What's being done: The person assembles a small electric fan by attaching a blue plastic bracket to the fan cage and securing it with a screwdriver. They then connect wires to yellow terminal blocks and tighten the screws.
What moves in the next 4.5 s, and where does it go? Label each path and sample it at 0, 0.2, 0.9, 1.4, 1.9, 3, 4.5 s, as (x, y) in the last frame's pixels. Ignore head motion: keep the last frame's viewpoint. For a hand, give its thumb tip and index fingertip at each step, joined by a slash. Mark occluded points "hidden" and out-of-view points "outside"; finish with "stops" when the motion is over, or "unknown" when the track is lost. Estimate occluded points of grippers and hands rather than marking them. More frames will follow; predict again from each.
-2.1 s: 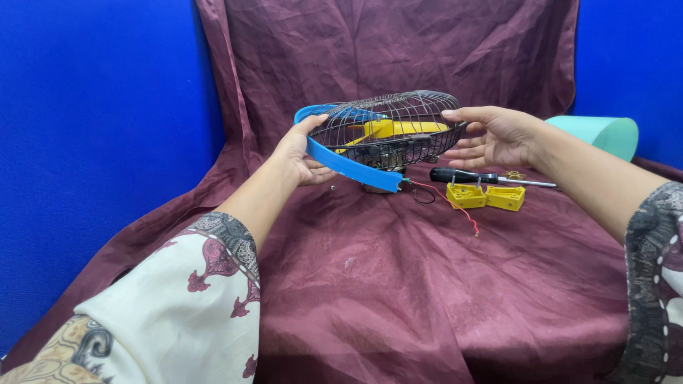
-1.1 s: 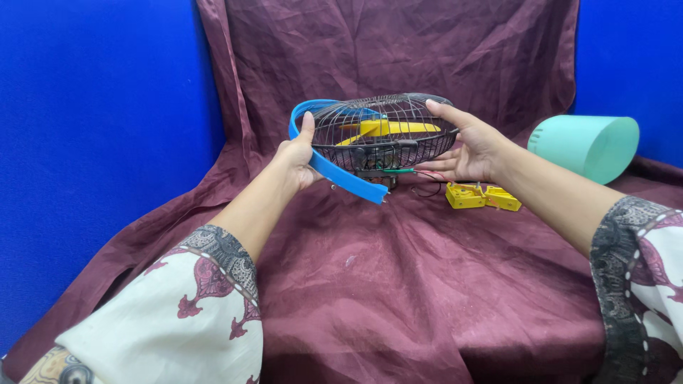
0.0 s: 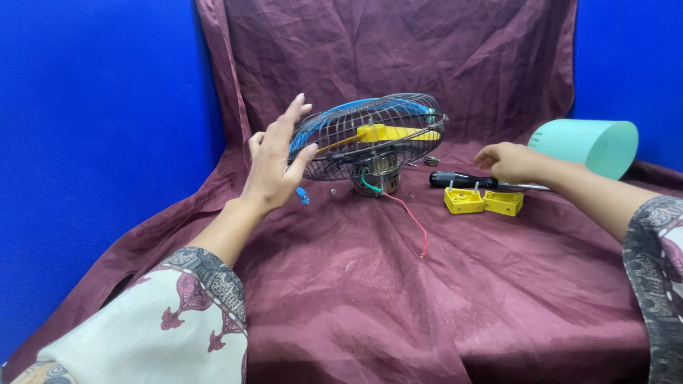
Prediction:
black-handled screwdriver: (480, 182) (480, 180) (495, 130) hidden (485, 225) hidden hidden
left hand: (314, 151)/(300, 97) (304, 137)/(315, 89) (377, 162)/(396, 113) (364, 143)/(380, 104) (434, 163)/(463, 98) (426, 166)/(459, 120) (424, 168)/(457, 119)
right hand: (494, 174)/(476, 160) (490, 189)/(478, 169) (494, 135)/(505, 116) (487, 113)/(509, 104) (439, 185)/(457, 179) (453, 186)/(450, 166) (443, 187)/(461, 173)

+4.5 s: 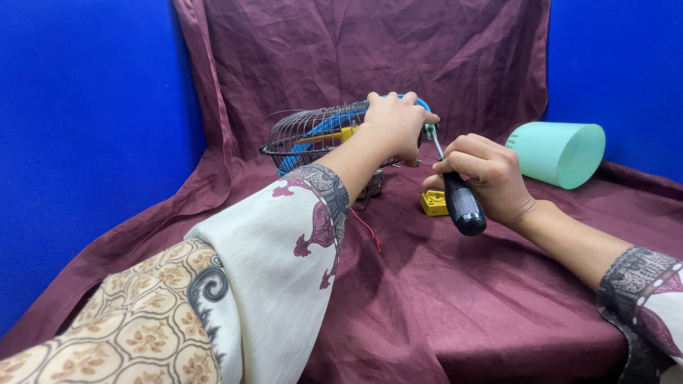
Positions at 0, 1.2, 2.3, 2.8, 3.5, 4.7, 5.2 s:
black-handled screwdriver: (455, 187) (457, 187) (458, 155) (451, 157) (465, 166) (454, 182) (448, 160)
left hand: (406, 167)/(437, 120) (408, 164)/(445, 119) (411, 166)/(442, 119) (410, 165)/(442, 122) (409, 167)/(438, 119) (409, 166)/(431, 108) (407, 161)/(420, 116)
right hand: (425, 185)/(442, 171) (453, 181)/(438, 180) (460, 171)/(433, 137) (458, 172)/(438, 140) (446, 175)/(452, 143) (452, 183)/(443, 165) (453, 162)/(436, 140)

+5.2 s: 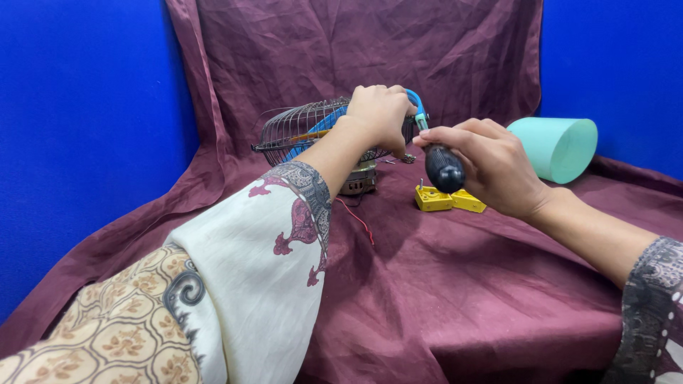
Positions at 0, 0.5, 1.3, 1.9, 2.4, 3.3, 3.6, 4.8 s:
black-handled screwdriver: (438, 158) (442, 173) (434, 169) (435, 175) (437, 179) (423, 180) (420, 176) (433, 148)
left hand: (398, 160)/(411, 115) (400, 162)/(417, 110) (401, 158)/(415, 106) (397, 158)/(412, 105) (397, 159)/(413, 107) (394, 158)/(413, 107) (396, 157)/(413, 108) (407, 147)/(422, 117)
right hand: (443, 160)/(426, 138) (421, 182)/(425, 160) (427, 187)/(419, 155) (425, 175)/(423, 155) (415, 191)/(419, 168) (406, 191)/(406, 167) (423, 174)/(415, 156) (405, 164)/(416, 134)

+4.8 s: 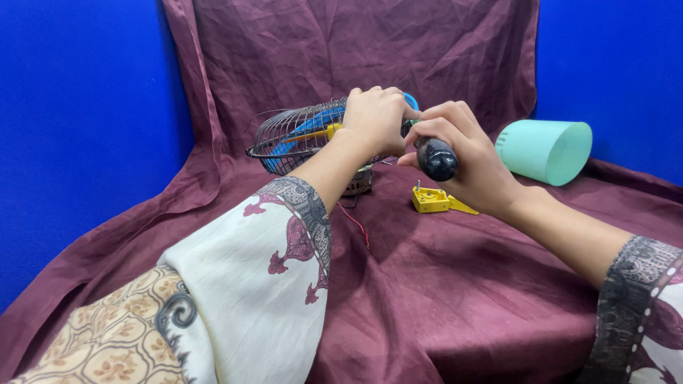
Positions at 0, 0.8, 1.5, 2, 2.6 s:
black-handled screwdriver: (430, 151) (455, 146) (441, 166) (444, 176) (441, 184)
left hand: (404, 150)/(419, 120) (398, 132)/(410, 110) (409, 116)/(417, 109) stops
right hand: (403, 168)/(413, 138) (422, 159)/(443, 130) (424, 178)/(433, 147) (422, 178)/(429, 153) (424, 187)/(424, 169)

